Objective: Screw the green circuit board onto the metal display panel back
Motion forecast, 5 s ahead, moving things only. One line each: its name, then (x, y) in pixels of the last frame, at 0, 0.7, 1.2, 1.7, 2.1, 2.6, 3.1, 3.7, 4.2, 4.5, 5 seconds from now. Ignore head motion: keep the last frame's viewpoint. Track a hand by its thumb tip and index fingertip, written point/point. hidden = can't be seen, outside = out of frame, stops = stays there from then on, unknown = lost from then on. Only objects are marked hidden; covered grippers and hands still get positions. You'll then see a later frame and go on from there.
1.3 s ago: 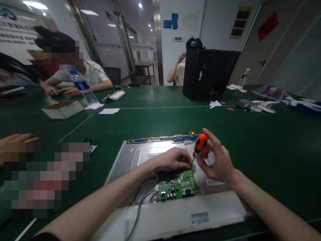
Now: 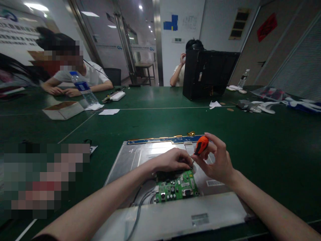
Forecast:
orange and black screwdriver: (200, 147) (200, 147) (199, 147) (199, 147) (201, 147) (203, 148) (204, 147) (205, 146) (207, 145) (223, 147) (231, 165)
left hand: (190, 169)/(191, 169) (189, 169)/(191, 168) (189, 168)/(190, 169) (189, 168)/(191, 168) (190, 164)/(191, 167) (177, 143)/(178, 145) (166, 162)/(168, 163) (193, 193)/(193, 195) (191, 184)/(189, 188) (193, 191)/(192, 191) (208, 235)/(201, 200)
right hand: (195, 156)/(205, 134) (195, 156)/(205, 134) (194, 157)/(202, 135) (195, 156)/(203, 135) (196, 156)/(206, 134) (197, 156)/(208, 135) (198, 156)/(210, 135) (199, 156)/(212, 134) (200, 153)/(213, 132) (214, 156)/(232, 126) (218, 170)/(234, 149)

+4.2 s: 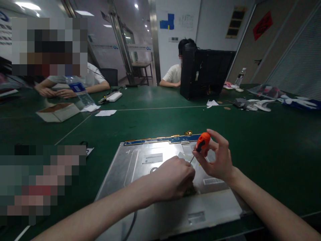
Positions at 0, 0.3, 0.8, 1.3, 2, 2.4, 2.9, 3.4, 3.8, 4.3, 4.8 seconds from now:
orange and black screwdriver: (201, 145) (216, 146) (224, 164) (218, 164) (213, 164) (213, 163) (213, 172) (213, 175) (213, 175) (212, 175) (212, 172)
left hand: (187, 184)/(186, 187) (189, 190)/(188, 190) (205, 232)/(197, 198) (210, 238)/(196, 197) outside/(195, 197) outside/(194, 197) outside/(194, 197) (215, 240)/(195, 193) stops
right hand: (195, 153)/(207, 131) (207, 156)/(224, 126) (213, 169)/(227, 148) (208, 171)/(221, 148) (205, 172)/(217, 147) (205, 172)/(218, 147) (205, 180)/(220, 157) (203, 182)/(219, 160) (200, 183)/(219, 163) (201, 183)/(219, 163) (201, 179)/(224, 160)

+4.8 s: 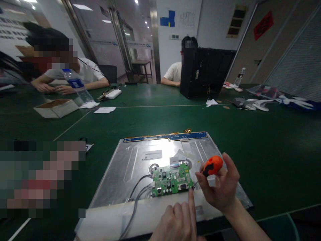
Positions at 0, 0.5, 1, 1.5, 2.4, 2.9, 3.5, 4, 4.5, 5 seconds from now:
left hand: (212, 233)/(192, 189) (209, 233)/(192, 191) (211, 232)/(192, 191) (211, 233)/(192, 194) (211, 233)/(192, 195) (210, 233)/(192, 195) (209, 233)/(192, 196) (209, 233)/(193, 193) stops
right hand: (199, 174)/(222, 156) (202, 178)/(220, 161) (200, 177)/(221, 162) (201, 178)/(220, 161) (202, 181)/(221, 161) (201, 177)/(225, 164) (202, 182)/(223, 162) (200, 178)/(222, 163) (205, 179)/(223, 160) (199, 177)/(224, 163)

